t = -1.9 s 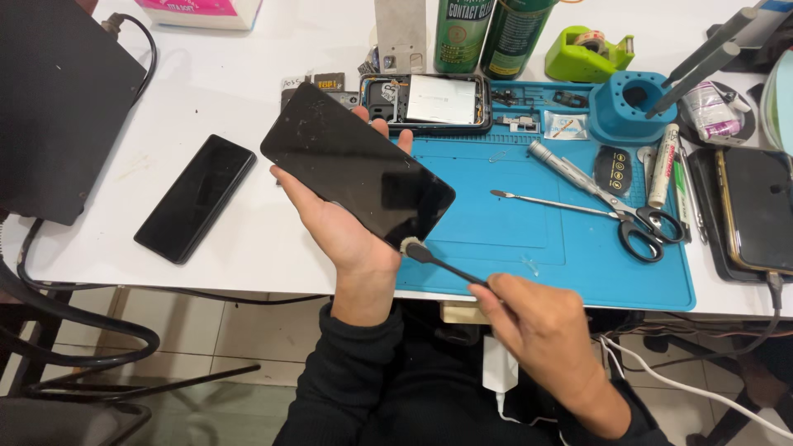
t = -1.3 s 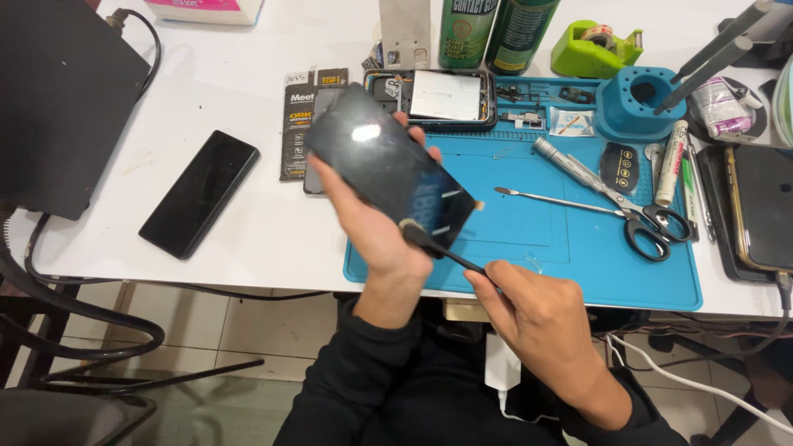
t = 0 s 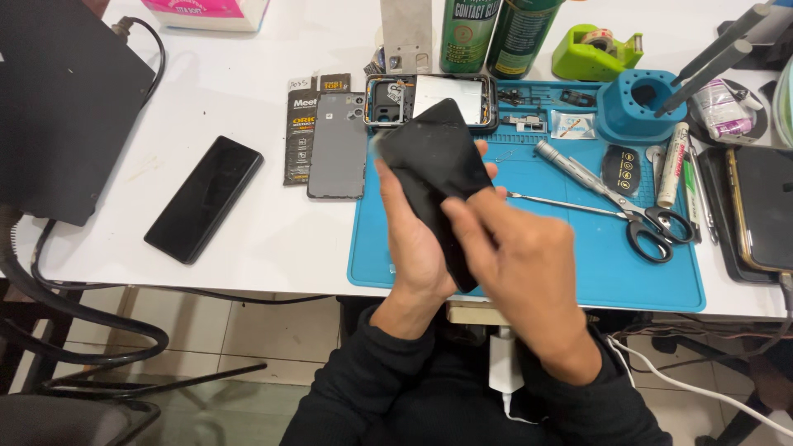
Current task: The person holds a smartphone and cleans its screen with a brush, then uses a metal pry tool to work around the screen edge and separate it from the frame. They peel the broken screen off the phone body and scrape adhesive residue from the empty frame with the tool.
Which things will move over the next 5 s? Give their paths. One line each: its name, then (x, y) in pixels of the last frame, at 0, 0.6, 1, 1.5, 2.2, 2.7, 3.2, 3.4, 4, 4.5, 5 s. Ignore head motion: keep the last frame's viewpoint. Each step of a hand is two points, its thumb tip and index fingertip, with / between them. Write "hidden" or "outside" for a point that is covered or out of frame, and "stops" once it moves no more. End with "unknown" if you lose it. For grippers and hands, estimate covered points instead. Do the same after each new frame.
black smartphone with exposed internals: (436, 186) (438, 194) (400, 186) (341, 174) (340, 168) (376, 173) (425, 181) (405, 179) (427, 190) (392, 189) (329, 183)
black toothbrush: (434, 186) (487, 146) (476, 189) (474, 273) (465, 289) (463, 279) (437, 224) (444, 253) (448, 163) (453, 184) (480, 245)
left hand: (374, 165)/(469, 140) (366, 172)/(445, 139) (321, 183)/(374, 141) (249, 181)/(314, 117) (247, 174)/(306, 109) (295, 167)/(351, 115) (351, 166)/(417, 126) (330, 159)/(396, 119) (358, 167)/(431, 129) (315, 174)/(385, 127) (235, 193)/(292, 130)
right hand: (448, 203)/(466, 214) (484, 165)/(500, 189) (473, 201)/(502, 228) (477, 289)/(501, 303) (467, 303)/(499, 311) (460, 290)/(492, 303) (441, 243)/(476, 266) (442, 262)/(476, 280) (458, 177)/(482, 201) (459, 203)/(490, 223) (479, 257)/(502, 277)

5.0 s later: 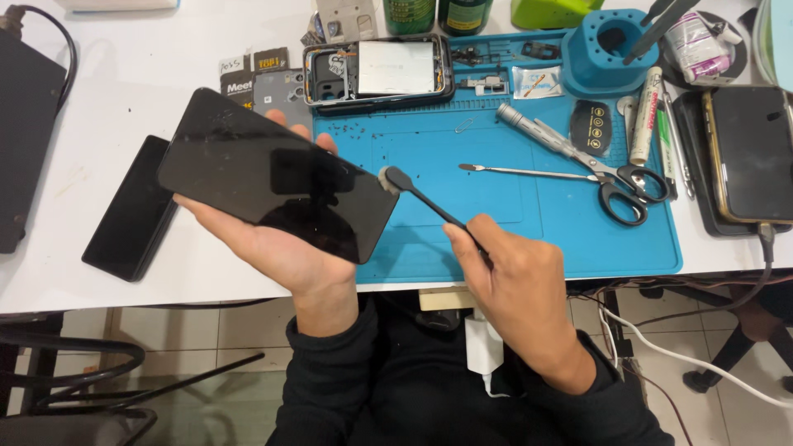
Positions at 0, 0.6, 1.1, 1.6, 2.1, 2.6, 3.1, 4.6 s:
black smartphone with exposed internals: (280, 175) (276, 165) (284, 157) (264, 174) (252, 179) (252, 175) (254, 173) (370, 155)
black toothbrush: (452, 221) (461, 225) (438, 249) (445, 221) (438, 224) (422, 252) (444, 216) (413, 213)
left hand: (174, 200)/(229, 121) (173, 189)/(224, 106) (190, 180)/(234, 106) (164, 191)/(214, 116) (156, 204)/(214, 126) (151, 202)/(222, 127) (153, 206)/(221, 124) (293, 146)/(353, 92)
right hand: (452, 233)/(479, 251) (464, 237)/(486, 247) (435, 260)/(465, 264) (438, 233)/(467, 240) (440, 227)/(472, 253) (424, 258)/(462, 267) (445, 222)/(471, 243) (415, 224)/(461, 243)

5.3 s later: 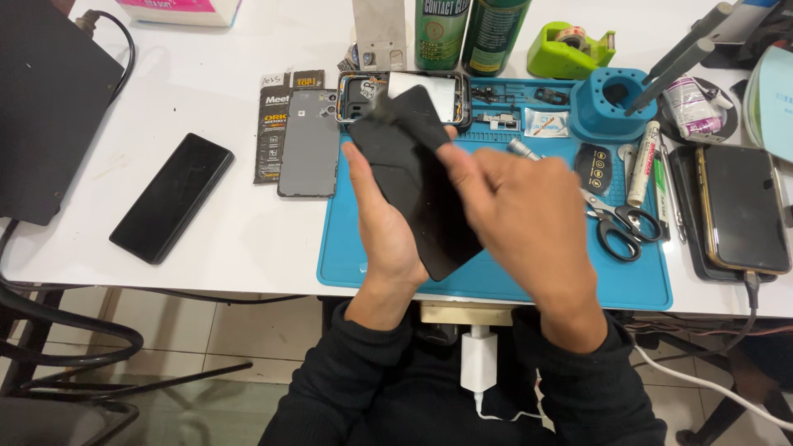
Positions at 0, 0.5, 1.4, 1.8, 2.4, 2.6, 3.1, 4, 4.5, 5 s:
black smartphone with exposed internals: (424, 182) (362, 167) (285, 166) (285, 165) (347, 174) (391, 185) (421, 196) (324, 172) (323, 171) (370, 176)
black toothbrush: (434, 146) (441, 183) (442, 227) (436, 232) (445, 200) (456, 173) (463, 172) (479, 238) (445, 283) (413, 239)
left hand: (344, 154)/(426, 126) (270, 162)/(349, 104) (189, 183)/(248, 108) (191, 187)/(233, 116) (253, 169)/(336, 115) (309, 157)/(398, 138) (348, 171)/(422, 146) (235, 173)/(288, 114) (231, 172)/(283, 111) (288, 171)/(344, 119)
right hand: (446, 149)/(479, 191) (448, 190)/(478, 227) (446, 233)/(474, 270) (430, 247)/(463, 270) (444, 211)/(477, 243) (455, 185)/(489, 224) (457, 186)/(497, 229) (461, 252)/(501, 286) (433, 290)/(477, 311) (409, 253)/(457, 275)

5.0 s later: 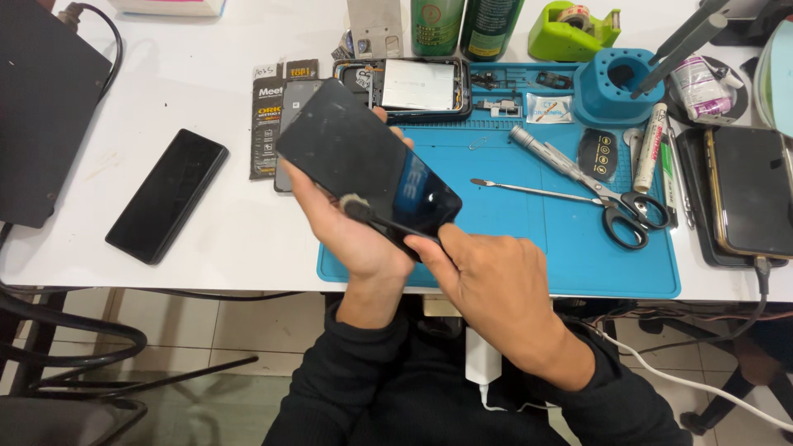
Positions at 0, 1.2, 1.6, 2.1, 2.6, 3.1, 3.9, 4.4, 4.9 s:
black smartphone with exposed internals: (369, 168) (410, 185) (361, 177) (382, 175) (339, 166) (316, 163) (444, 145) (443, 157) (434, 218)
black toothbrush: (415, 232) (448, 137) (475, 152) (456, 172) (473, 217) (582, 154) stops
left hand: (285, 166)/(341, 110) (328, 160)/(397, 117) (263, 178)/(346, 115) (291, 148)/(371, 116) (244, 163)/(306, 99) (220, 212)/(267, 122) (452, 198)/(375, 99) (472, 202)/(352, 104) (403, 227)/(400, 214)
right hand: (411, 246)/(461, 267) (450, 146)/(478, 189) (472, 156)/(491, 201) (455, 178)/(478, 221) (469, 216)/(499, 261) (582, 165)/(590, 152) (519, 186)/(487, 175) (517, 186)/(477, 179) (496, 234)/(478, 205)

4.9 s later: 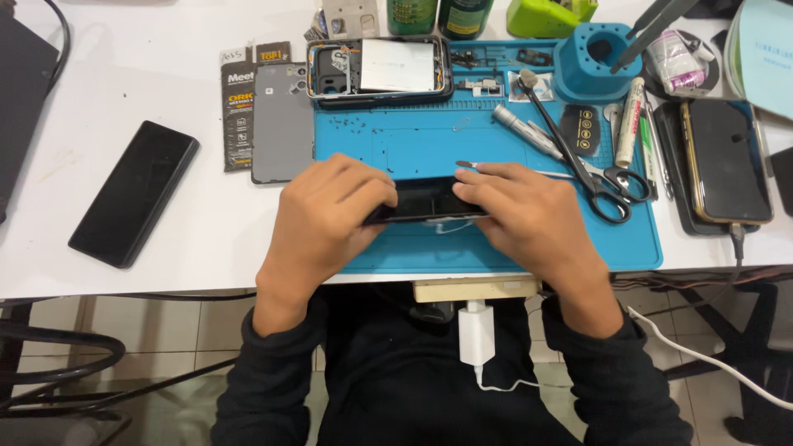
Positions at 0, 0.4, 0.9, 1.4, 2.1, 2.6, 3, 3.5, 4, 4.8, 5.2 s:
thin metal pry tool: (543, 173) (543, 173) (573, 159) (591, 201) (575, 230) (574, 235) (574, 246) (579, 251) (607, 209) (608, 222) (601, 212)
left hand: (388, 213)/(385, 200) (395, 243)/(389, 220) (449, 256)/(463, 205) (480, 255)/(471, 188) (485, 261)/(473, 189) (489, 263)/(478, 190) (490, 261)/(478, 189) (494, 261)/(481, 187) (497, 263)/(466, 188) (493, 274)/(462, 199) (493, 273)/(464, 198)
right hand: (481, 216)/(463, 188) (461, 265)/(458, 217) (547, 161)/(549, 150) (536, 184)/(546, 185) (529, 213)/(517, 197) (527, 214)/(515, 200) (522, 221)/(511, 201) (533, 228)/(518, 210) (535, 191)/(534, 177) (529, 207)/(521, 203) (522, 202)/(516, 199)

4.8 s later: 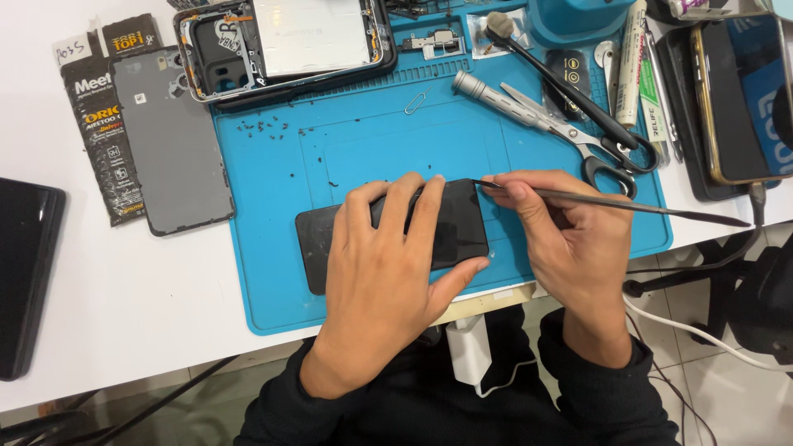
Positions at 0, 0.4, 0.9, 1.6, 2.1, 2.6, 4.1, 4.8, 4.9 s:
thin metal pry tool: (610, 203) (602, 191) (607, 152) (593, 201) (602, 146) (599, 182) (610, 217) (598, 249) (581, 270)
right hand: (512, 181)/(502, 175) (503, 177)/(495, 172) (504, 162)/(494, 159) (489, 183)/(484, 170) (502, 164)/(490, 158) (490, 177)/(482, 167) (514, 202)/(503, 193) (501, 220)/(496, 211) (498, 228)/(496, 220)

